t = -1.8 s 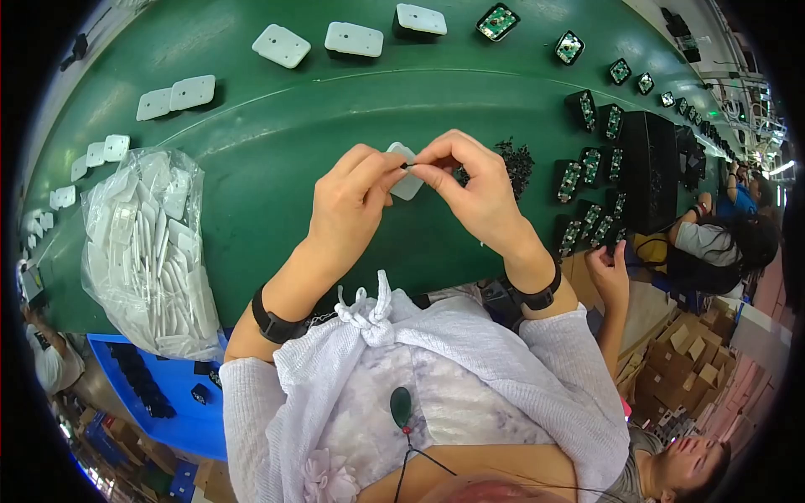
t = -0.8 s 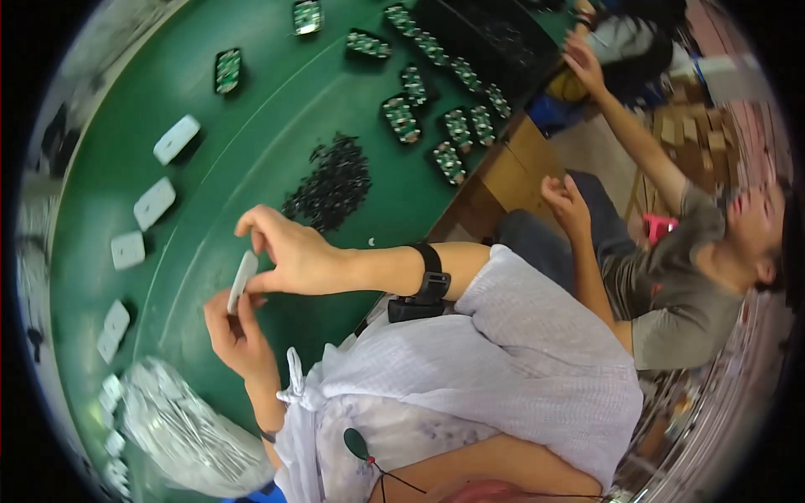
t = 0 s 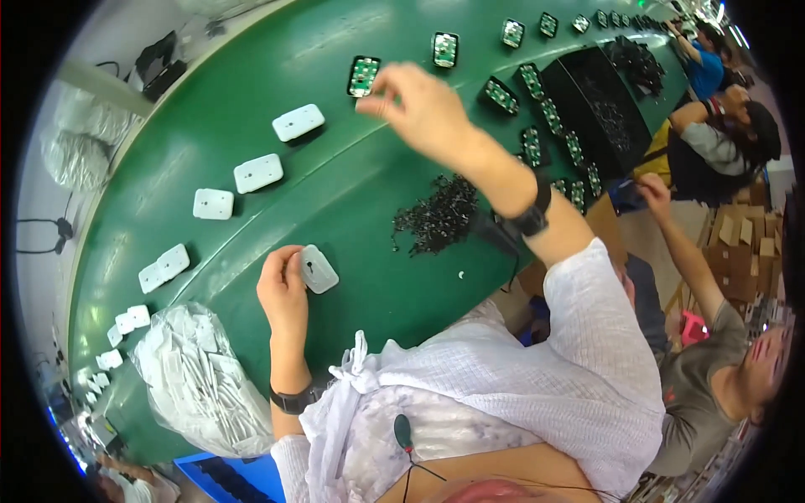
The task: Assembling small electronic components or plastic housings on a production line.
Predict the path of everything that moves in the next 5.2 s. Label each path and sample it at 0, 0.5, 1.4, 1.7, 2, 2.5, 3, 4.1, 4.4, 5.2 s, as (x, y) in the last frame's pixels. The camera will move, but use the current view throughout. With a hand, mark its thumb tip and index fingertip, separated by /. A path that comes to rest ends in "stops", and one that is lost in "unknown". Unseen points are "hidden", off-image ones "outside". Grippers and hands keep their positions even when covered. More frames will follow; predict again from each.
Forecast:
white plastic cover: (317, 269) (314, 261) (326, 261) (325, 252) (325, 240) (288, 292) (348, 105) (310, 129) stops
white plastic cover: hidden hidden hidden hidden hidden hidden hidden (319, 279) (326, 273) (333, 268)
black housing with circuit board: (364, 75) (353, 91) (335, 237) (337, 237) (326, 221) (296, 244) (347, 97) (315, 140) stops
small black pin: hidden hidden hidden hidden hidden hidden hidden hidden (420, 173) (380, 204)
left hand: (293, 255)/(299, 253) (332, 269)/(294, 241) (313, 259)/(321, 227) (324, 262)/(329, 226) (339, 237)/(320, 214) (336, 267)/(325, 251) (217, 340)/(202, 334) (314, 287)/(308, 273) (318, 284)/(315, 275) (325, 268)/(316, 254)
right hand: (358, 109)/(381, 88) (347, 90)/(355, 67) (358, 242)/(333, 221) (363, 240)/(338, 221) (345, 213)/(332, 187) (341, 212)/(325, 175) (372, 80)/(360, 65) (439, 180)/(434, 171) (428, 173)/(426, 167) (389, 207)/(391, 204)

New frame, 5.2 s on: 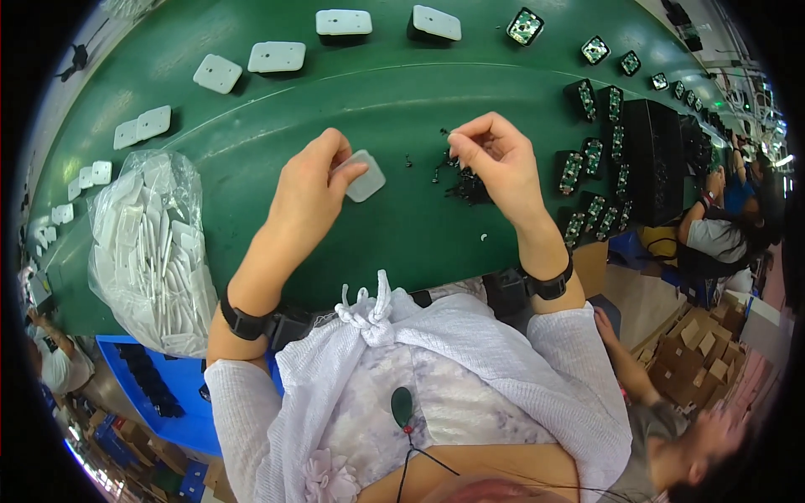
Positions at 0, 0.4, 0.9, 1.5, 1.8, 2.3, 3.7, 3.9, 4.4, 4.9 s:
white plastic cover: (360, 176) (377, 189) (366, 161) (371, 171) (369, 177) (364, 174) (333, 151) (350, 153) (335, 172) hidden
black housing with circuit board: (525, 26) (525, 26) (525, 26) (525, 26) (525, 26) (525, 26) (522, 79) (505, 70) (339, 154) (343, 152)
small black pin: (445, 132) (386, 173) (362, 174) (368, 179) (370, 182) (351, 172) (335, 151) (356, 151) hidden hidden
left hand: (351, 172)/(349, 153) (376, 179)/(384, 160) (356, 179)/(358, 173) (361, 185)/(358, 178) (357, 184)/(357, 184) (329, 156)/(341, 146) (317, 173)/(311, 127) (331, 171)/(338, 126) (306, 177)/(329, 136) (318, 184)/(338, 142)
right hand: (454, 139)/(455, 137) (397, 178)/(397, 174) (379, 174)/(384, 173) (372, 187)/(380, 179) (381, 182)/(401, 151) (395, 174)/(411, 148) (535, 84)/(536, 63) (513, 83)/(517, 60) (365, 166)/(350, 136) (374, 168)/(352, 136)

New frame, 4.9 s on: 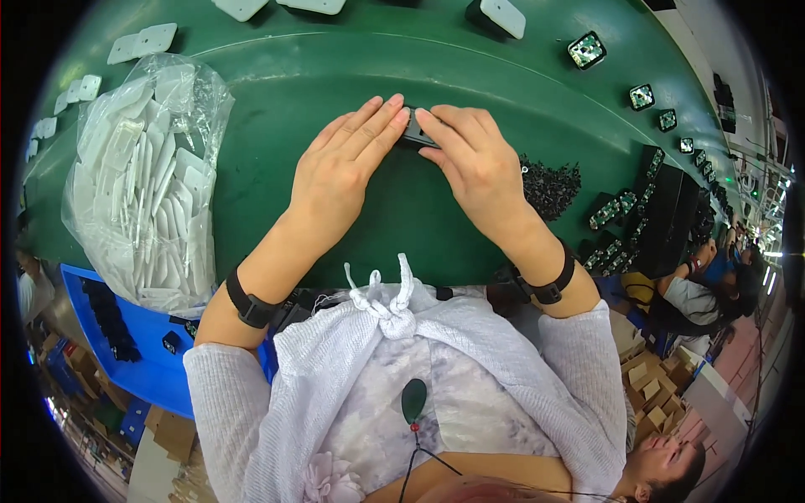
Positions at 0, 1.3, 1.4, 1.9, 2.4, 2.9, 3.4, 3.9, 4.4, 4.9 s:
white plastic cover: hidden (548, 17) (543, 13) (540, 8) outside stops
white plastic cover: hidden hidden hidden hidden hidden (332, 151) (353, 161) (406, 178) (400, 172) (397, 156)
black housing with circuit board: (415, 127) (535, 20) (529, 17) (524, 13) (503, 5) stops
left hand: (365, 150)/(404, 113) (188, 167)/(193, 143) (127, 199)/(126, 183) (139, 140)/(138, 122) (115, 152)/(109, 138) (293, 153)/(328, 114) (344, 156)/(329, 118) (401, 171)/(396, 147) (390, 176)/(403, 158) (382, 170)/(378, 127)
right hand: (432, 151)/(426, 112) (542, 12)/outside (542, 10)/outside (536, 6)/outside (578, 3)/outside (533, 149)/(534, 139) (469, 157)/(472, 144) (428, 156)/(429, 151) (421, 164)/(419, 160) (420, 153)/(421, 148)

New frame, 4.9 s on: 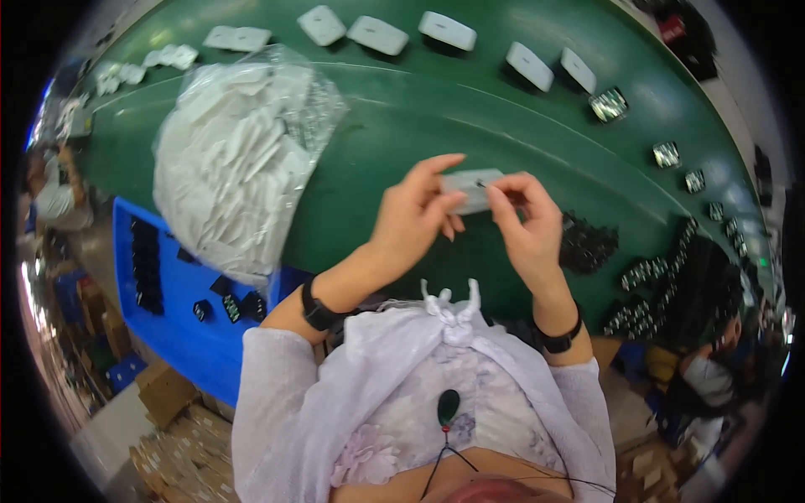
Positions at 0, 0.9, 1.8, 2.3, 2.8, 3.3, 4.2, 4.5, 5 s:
white plastic cover: (472, 191) (473, 178) (499, 201) (466, 157) (488, 163) (487, 183) (498, 172) (508, 185) (600, 128)
black housing with circuit board: (609, 106) (609, 106) (609, 106) (586, 98) (581, 149) (495, 167) (495, 153) (502, 166) (597, 110)
small black pin: (481, 184) (463, 191) (484, 203) (461, 152) (489, 163) hidden hidden hidden hidden
left hand: (457, 200)/(460, 164) (459, 197)/(458, 192) (466, 203)/(480, 173) (461, 128)/(471, 126) (464, 177)/(482, 134) (445, 168)/(482, 143) (483, 184)/(479, 172) (497, 201)/(491, 191) (271, 130)/(271, 119)
right hand: (491, 191)/(492, 188) (474, 195)/(480, 193) (491, 209)/(506, 209) (586, 74)/(602, 85) (580, 164)/(587, 134) (510, 185)/(504, 150) (507, 175)/(510, 135) (512, 179)/(522, 147) (601, 120)/(607, 94)

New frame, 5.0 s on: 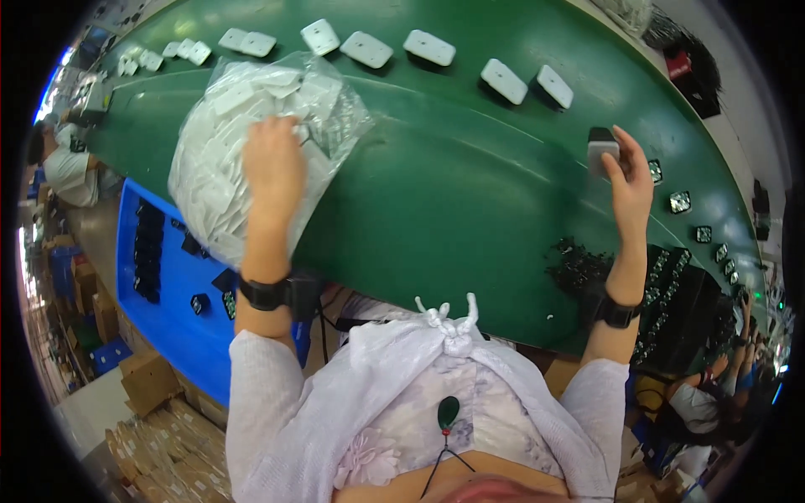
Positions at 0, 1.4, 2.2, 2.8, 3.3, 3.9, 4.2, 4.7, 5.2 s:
white plastic cover: (602, 158) (569, 102) stops
white plastic cover: hidden (461, 181) (492, 186) (516, 224) (509, 236) (497, 248) (493, 269) (439, 209) (458, 206)
black housing with circuit board: (600, 142) (558, 108) stops
black housing with circuit board: (652, 172) (652, 172) (652, 172) (652, 172) (652, 172) (652, 172) (652, 172) (628, 158) (536, 184)
small black pin: hidden hidden hidden (522, 228) (513, 245) (477, 224) (461, 215) (437, 201) (459, 200)
left hand: (294, 135)/(295, 125) (447, 176)/(446, 170) (483, 182)/(486, 166) (504, 225)/(517, 217) (497, 242)/(507, 213) (484, 260)/(486, 254) (479, 271)/(487, 263) (434, 182)/(445, 183) (447, 223)/(463, 180)
right hand: (603, 151)/(610, 127) (583, 261)/(609, 256) (593, 235)/(598, 231) (530, 237)/(534, 232) (517, 259)/(521, 255) (495, 260)/(506, 259) (491, 274)/(505, 271) (638, 133)/(654, 143) (541, 191)/(556, 165)

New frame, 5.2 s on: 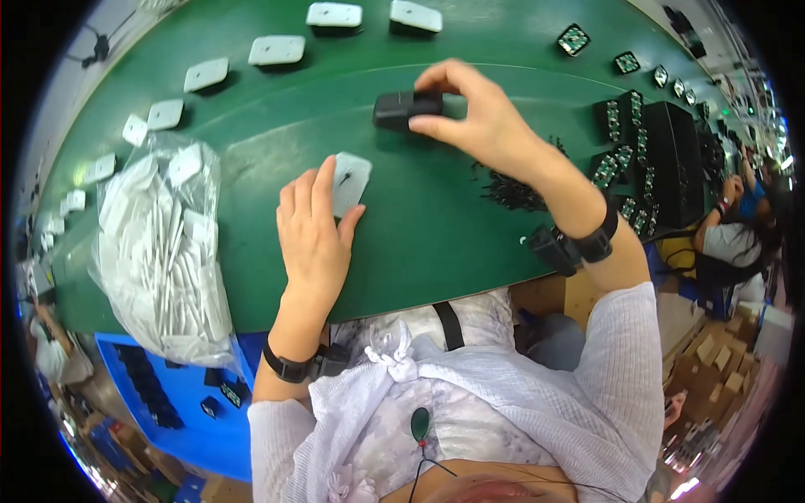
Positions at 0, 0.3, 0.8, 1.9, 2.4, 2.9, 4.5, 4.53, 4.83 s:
white plastic cover: (348, 184) (353, 186) hidden (346, 174) (363, 180) (486, 14) (459, 10) stops
white plastic cover: hidden hidden hidden hidden hidden hidden (190, 209) (192, 203) (158, 222)
black housing with circuit board: (407, 111) (390, 147) (362, 187) (337, 156) (347, 160) (469, 7) (454, 23) stops
left hand: (352, 208)/(333, 155) (337, 212)/(330, 164) (321, 228)/(337, 185) (341, 188)/(322, 167) (359, 205)/(359, 188) (161, 194)/(157, 177) (191, 202)/(171, 197) (191, 201)/(170, 193) (152, 216)/(130, 203)
right hand: (429, 115)/(429, 79) (411, 162)/(390, 126) (379, 194)/(345, 172) (345, 153)/(326, 127) (363, 178)/(360, 124) (478, 1)/outside (495, 158)/(503, 133) (487, 162)/(496, 133) (466, 139)/(473, 133)

